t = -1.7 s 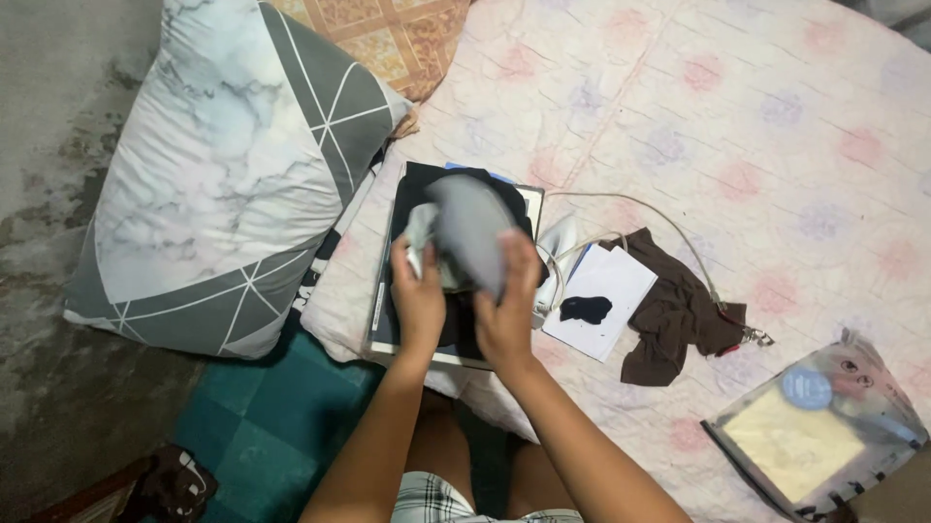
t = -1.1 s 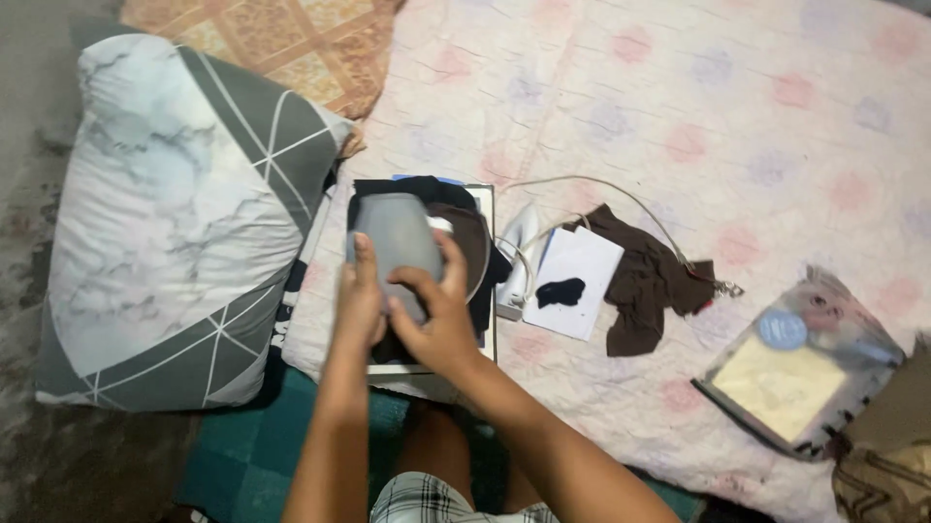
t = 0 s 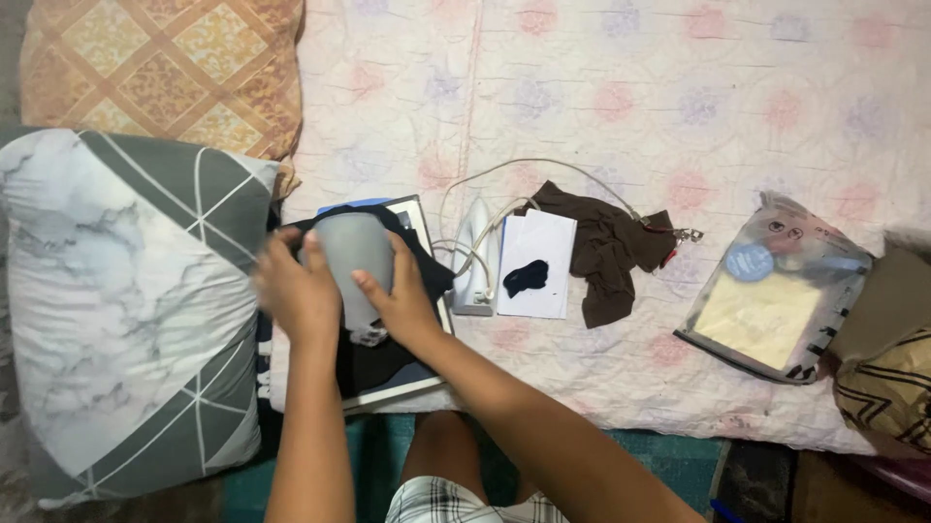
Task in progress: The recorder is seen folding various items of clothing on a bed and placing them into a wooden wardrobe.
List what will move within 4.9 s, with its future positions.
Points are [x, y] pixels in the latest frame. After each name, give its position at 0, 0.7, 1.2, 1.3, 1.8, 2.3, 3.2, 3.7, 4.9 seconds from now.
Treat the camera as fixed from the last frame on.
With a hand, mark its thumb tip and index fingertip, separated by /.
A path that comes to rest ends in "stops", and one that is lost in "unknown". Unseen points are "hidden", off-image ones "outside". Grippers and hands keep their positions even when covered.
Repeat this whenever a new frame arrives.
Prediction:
grey padded bra: [354, 264] [329, 233] [310, 229] [319, 234] [329, 239] [343, 238] stops
small black cloth: [525, 278] [525, 278] [518, 271] [523, 271] [544, 258] [566, 281] outside outside outside
left hand: [310, 237]/[297, 236] [428, 222]/[421, 214] [408, 243]/[366, 206] [374, 253]/[329, 213] [358, 248]/[309, 213] [393, 228]/[381, 203] [806, 494]/[806, 503] outside outside
right hand: [357, 272]/[392, 231] [520, 250]/[512, 238] [528, 294]/[526, 280] [525, 285]/[531, 274] [544, 272]/[536, 260] [561, 290]/[560, 282] outside outside outside

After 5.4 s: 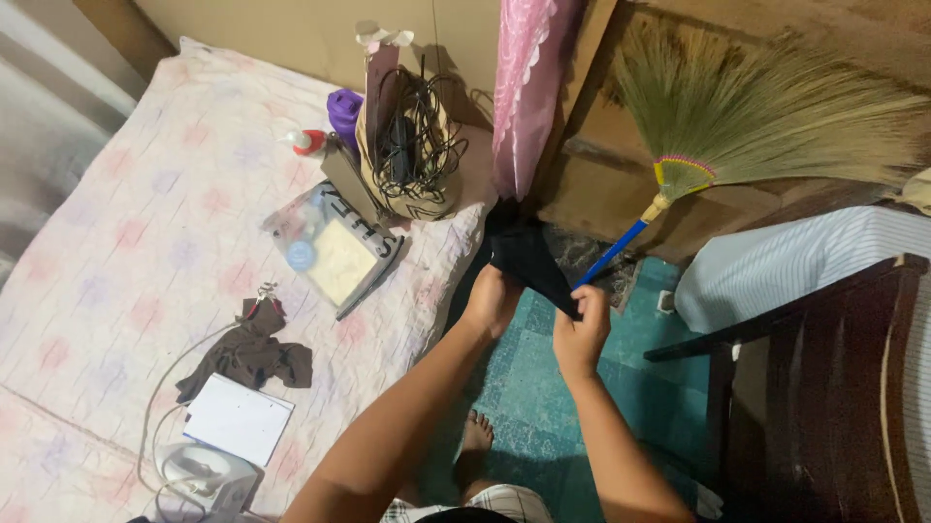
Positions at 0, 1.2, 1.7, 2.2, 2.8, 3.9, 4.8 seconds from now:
small black cloth: [529, 261] [236, 492] outside outside hidden hidden hidden
brown garment: [250, 356] [250, 356] [250, 356] [250, 356] [250, 356] [301, 348] [509, 353]
left hand: [505, 244]/[526, 239] [226, 508]/[217, 508] outside outside [83, 516]/[70, 511] [285, 385]/[284, 375] [532, 327]/[542, 289]
right hand: [565, 295]/[575, 292] [246, 499]/[245, 479] outside outside [217, 422]/[207, 427] [333, 307]/[327, 304] [574, 288]/[570, 282]

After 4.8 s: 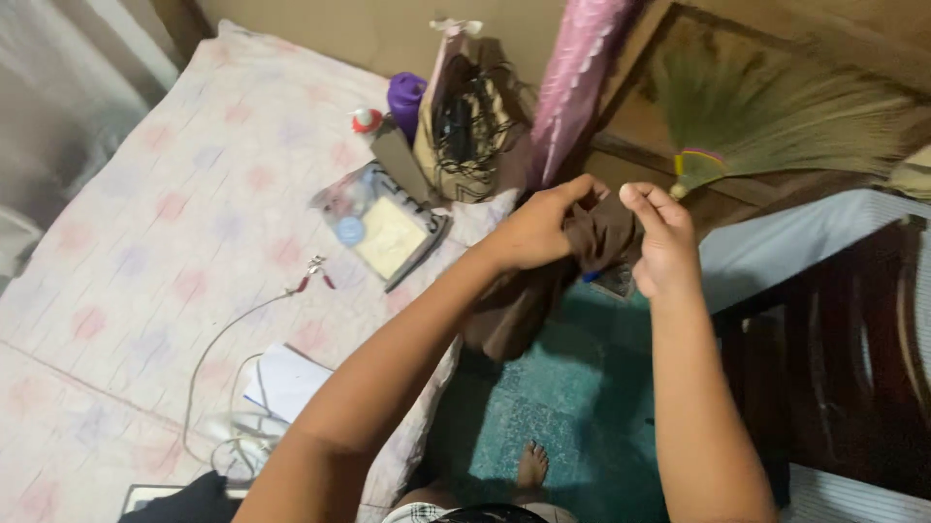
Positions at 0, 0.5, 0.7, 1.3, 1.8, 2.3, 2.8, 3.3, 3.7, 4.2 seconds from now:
brown garment: [570, 254] [646, 242] [651, 235] [573, 263] [592, 245] [599, 284] [531, 280] [440, 320] [281, 340] [97, 511]
left hand: [596, 222]/[605, 187] [662, 198]/[661, 145] [681, 190]/[673, 131] [498, 144]/[487, 152] [526, 228]/[503, 215] [518, 213]/[535, 226] [472, 255]/[459, 216] [372, 316]/[390, 288] [160, 375]/[191, 363] outside
right hand: [630, 192]/[624, 190] [719, 241]/[716, 228] [696, 260]/[688, 243] [669, 280]/[677, 264] [722, 256]/[728, 251] [701, 240]/[677, 239] [562, 282]/[543, 264] [478, 223]/[404, 253] [270, 310]/[258, 330] outside

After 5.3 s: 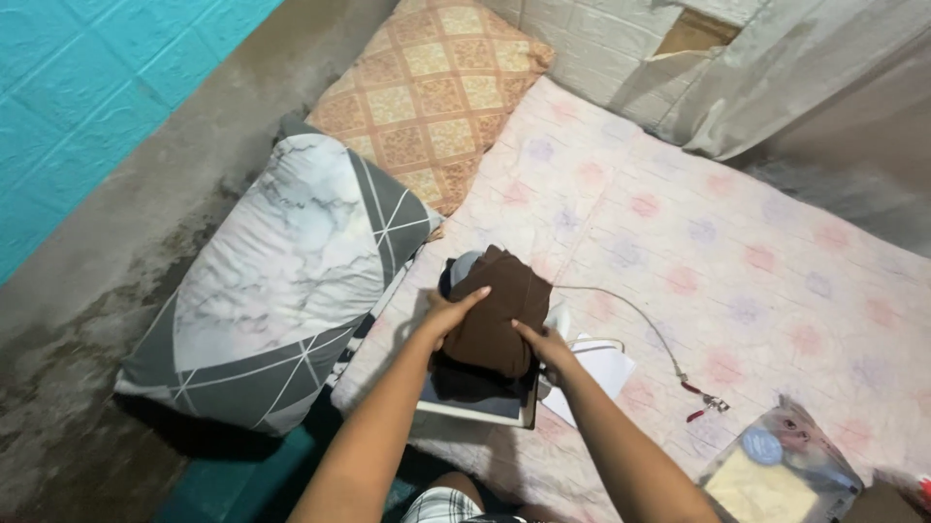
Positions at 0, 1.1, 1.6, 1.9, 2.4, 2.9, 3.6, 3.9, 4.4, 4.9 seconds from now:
grey padded bra: [465, 267] [330, 407] hidden hidden hidden hidden hidden outside outside hidden
brown garment: [498, 309] [413, 451] outside outside outside outside outside outside outside outside
stack of folded black clothes: [474, 376] [461, 501] outside outside outside outside outside hidden hidden hidden
left hand: [483, 291]/[434, 292] [377, 473]/[382, 428] outside outside outside outside outside outside outside outside
right hand: [515, 321]/[525, 326] [435, 420]/[417, 402] outside outside outside outside outside outside outside outside

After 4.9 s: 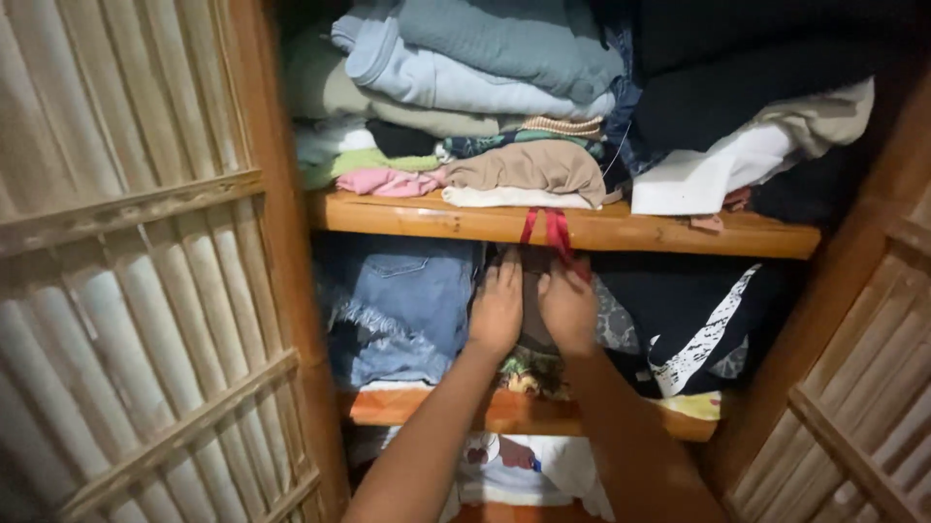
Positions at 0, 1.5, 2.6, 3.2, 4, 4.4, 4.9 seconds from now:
brown garment: [535, 298] [525, 281] hidden hidden hidden hidden hidden
bamboo wardrobe door: [145, 291] [145, 291] [145, 291] outside hidden hidden outside
left hand: [514, 292]/[515, 253] [553, 334]/[541, 296] [537, 403]/[548, 375] [362, 519]/[347, 455] outside outside outside/[372, 493]
right hand: [542, 278]/[554, 258] [563, 334]/[571, 306] [643, 443]/[634, 430] [578, 519]/[558, 522] outside outside [464, 522]/[477, 480]

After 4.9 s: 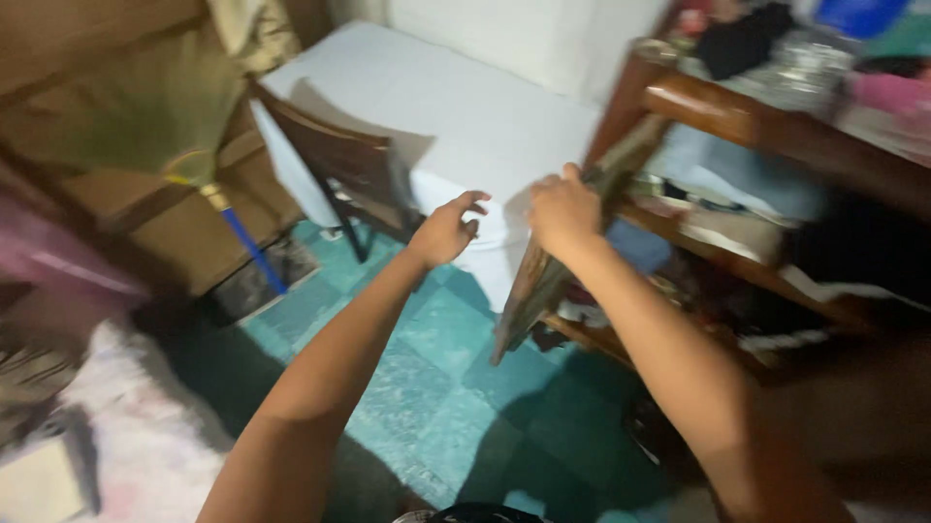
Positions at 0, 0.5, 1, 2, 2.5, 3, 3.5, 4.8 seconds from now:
bamboo wardrobe door: [564, 254] [616, 227] [634, 162] [658, 188] [652, 183] [660, 190] [666, 182] hidden
bamboo wardrobe door with yellow tag: [871, 346] [871, 346] [883, 319] [821, 275] [846, 267] [828, 273] [857, 258] hidden
left hand: [472, 227]/[486, 197] [657, 234]/[712, 178] [711, 153]/[759, 108] [719, 217]/[761, 146] [735, 190]/[754, 137] [703, 208]/[745, 146] [675, 213]/[708, 155] [256, 361]/[261, 357]
right hand: [531, 214]/[542, 198] [725, 230]/[720, 214] outside [752, 214]/[773, 195] [762, 185]/[795, 178] [742, 192]/[773, 191] [742, 203]/[786, 184] [300, 288]/[299, 287]

